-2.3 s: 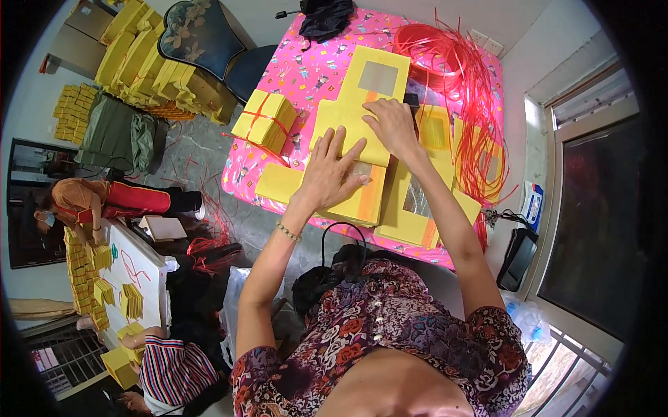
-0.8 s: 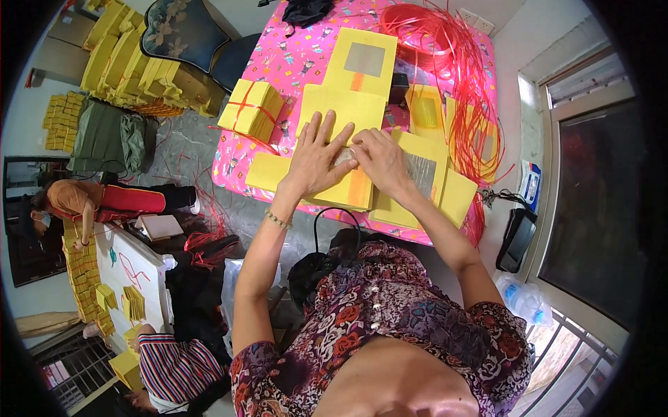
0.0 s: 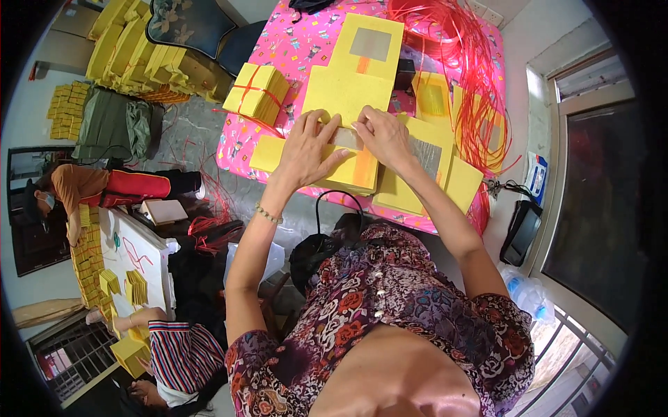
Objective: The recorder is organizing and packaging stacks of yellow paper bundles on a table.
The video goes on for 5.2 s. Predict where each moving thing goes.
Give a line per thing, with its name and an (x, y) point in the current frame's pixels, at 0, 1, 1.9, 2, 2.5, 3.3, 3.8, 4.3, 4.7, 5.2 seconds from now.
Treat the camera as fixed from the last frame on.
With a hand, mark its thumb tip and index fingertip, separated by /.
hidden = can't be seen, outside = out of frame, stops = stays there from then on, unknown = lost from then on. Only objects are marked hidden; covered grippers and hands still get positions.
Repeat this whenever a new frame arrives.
yellow joss paper with silver foil: (347, 98) (341, 98) (339, 95) (336, 93) (266, 110) (279, 154) (284, 154) (282, 156) (257, 158) (257, 158)
yellow joss paper with silver foil: (352, 162) (352, 162) (352, 162) (352, 162) (352, 162) (352, 162) (352, 162) (352, 162) (352, 162) (316, 141)
left hand: (347, 152)/(337, 116) (340, 152)/(327, 120) (314, 109)/(292, 103) (316, 103)/(291, 96) (252, 120)/(243, 114) (269, 157)/(259, 153) (272, 155)/(264, 152) (267, 161)/(254, 157) (270, 147)/(269, 139) (311, 173)/(308, 154)
right hand: (356, 125)/(366, 125) (357, 128)/(369, 126) (357, 127)/(365, 123) (357, 123)/(364, 120) (372, 128)/(368, 119) (379, 148)/(374, 141) (382, 147)/(377, 141) (376, 149)/(373, 142) (361, 184)/(364, 169) (357, 172)/(361, 167)

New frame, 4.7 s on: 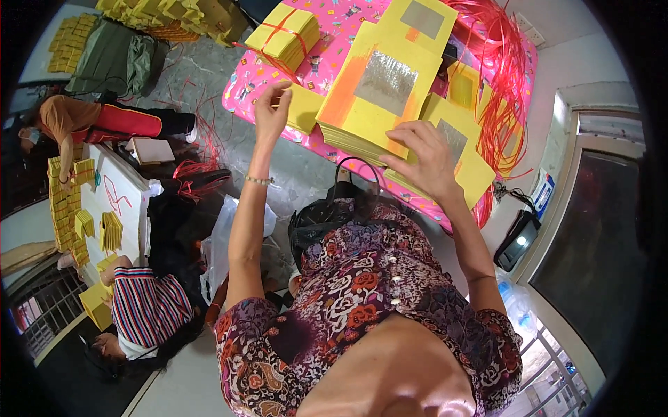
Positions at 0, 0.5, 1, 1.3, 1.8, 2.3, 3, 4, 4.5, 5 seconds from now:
yellow joss paper with silver foil: (381, 89) (383, 81) (386, 80) (387, 79) (386, 79) (387, 82) (388, 80) (385, 79) (389, 72) (387, 57)
left hand: (289, 93)/(289, 84) (336, 128)/(339, 107) (336, 126)/(340, 107) (338, 126)/(338, 108) (336, 122)/(338, 107) (335, 121)/(336, 108) (348, 128)/(341, 104) (347, 124)/(337, 104) (343, 109)/(340, 93) (393, 109)/(403, 73)
right hand: (389, 153)/(396, 137) (388, 139)/(392, 135) (391, 130)/(392, 129) (389, 130)/(390, 129) (390, 130)/(391, 129) (388, 140)/(390, 134) (392, 136)/(393, 131) (388, 135)/(391, 131) (386, 122)/(393, 108) (408, 55)/(415, 46)

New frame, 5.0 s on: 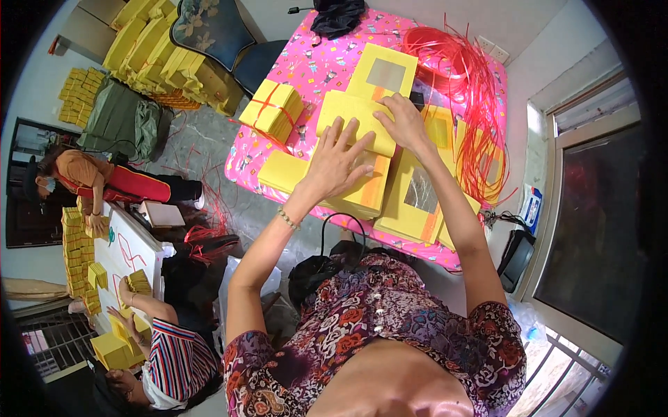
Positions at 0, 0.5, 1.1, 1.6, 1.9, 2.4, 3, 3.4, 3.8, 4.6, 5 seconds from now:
right hand: (376, 114)/(381, 103) (364, 112)/(365, 98) (364, 110)/(363, 97) (368, 104)/(370, 90) (374, 144)/(381, 142) (370, 147)/(376, 145) (365, 147)/(373, 143) (360, 146)/(374, 143) (358, 149)/(373, 146) (376, 154)/(381, 149) (376, 151)/(377, 141)

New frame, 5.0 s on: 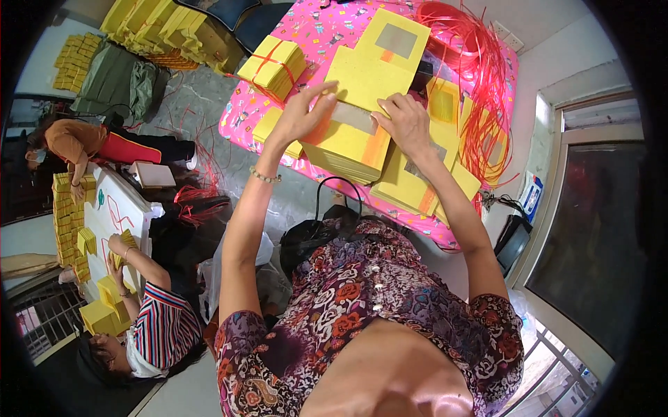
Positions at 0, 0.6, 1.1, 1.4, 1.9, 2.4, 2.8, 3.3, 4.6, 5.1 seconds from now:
yellow joss paper with silver foil: (368, 80) (351, 73) (269, 115) (283, 128) (288, 134) (287, 130) (276, 126) stops
yellow joss paper with silver foil: (350, 131) (350, 131) (350, 131) (350, 131) (350, 131) (350, 131) (343, 110) (349, 108) (360, 84) (362, 77)
left hand: (339, 104)/(341, 92) (330, 77)/(306, 66) (250, 129)/(246, 121) (267, 134)/(262, 129) (274, 138)/(271, 139) (266, 136)/(247, 133) (301, 131)/(301, 120) (313, 137)/(311, 132) (369, 131)/(378, 100) (380, 133)/(383, 99)
right hand: (379, 115)/(381, 104) (369, 110)/(371, 102) (370, 132)/(368, 123) (375, 135)/(372, 127) (377, 134)/(373, 127) (367, 159)/(371, 145) (363, 160)/(367, 152) (364, 151)/(365, 149) (384, 78)/(389, 76) (382, 70)/(387, 64)

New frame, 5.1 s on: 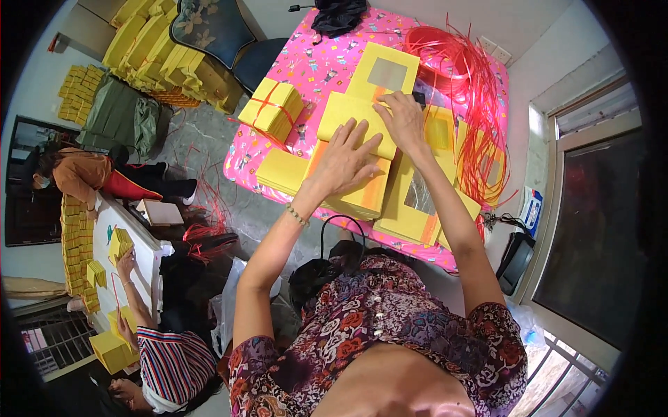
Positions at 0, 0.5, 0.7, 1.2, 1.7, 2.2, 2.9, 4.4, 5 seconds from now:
left hand: (379, 170)/(380, 136) (379, 169)/(380, 134) (381, 171)/(379, 134) (375, 172)/(364, 138) (371, 178)/(364, 142) (367, 177)/(360, 144) (372, 176)/(363, 142) (350, 176)/(337, 144) (351, 177)/(346, 147)
right hand: (377, 107)/(382, 100) (364, 106)/(365, 99) (363, 107)/(365, 100) (363, 107)/(366, 100) (371, 148)/(372, 137) (375, 172)/(371, 157) (378, 178)/(379, 161) (369, 171)/(367, 153) (384, 175)/(379, 154)

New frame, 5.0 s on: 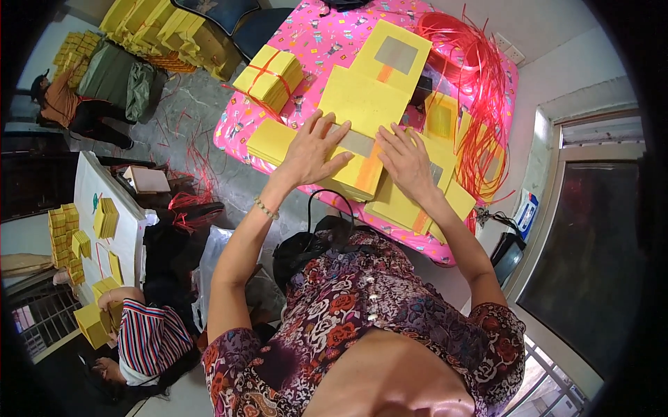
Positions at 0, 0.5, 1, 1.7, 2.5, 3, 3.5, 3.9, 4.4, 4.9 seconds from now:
yellow joss paper with silver foil: (362, 102) (362, 98) (326, 92) (281, 135) (283, 140) (264, 144) stops
yellow joss paper with silver foil: (355, 162) (355, 162) (355, 162) (355, 162) (355, 162) (353, 134) (355, 131) (355, 128) (356, 129) (358, 124)
left hand: (348, 155)/(346, 124) (331, 109)/(315, 85) (307, 94)/(298, 92) (271, 140)/(269, 135) (267, 146)/(246, 144) (314, 166)/(313, 143) (312, 162)/(315, 148) (310, 160)/(315, 147) (310, 160)/(314, 147) (318, 147)/(311, 127)
right hand: (383, 156)/(380, 134) (382, 133)/(383, 122) (369, 137)/(370, 122) (380, 153)/(377, 142) (377, 163)/(378, 152) (364, 182)/(367, 170) (365, 170)/(368, 167) (367, 166)/(369, 165) (366, 167)/(367, 166) (371, 155)/(373, 153)

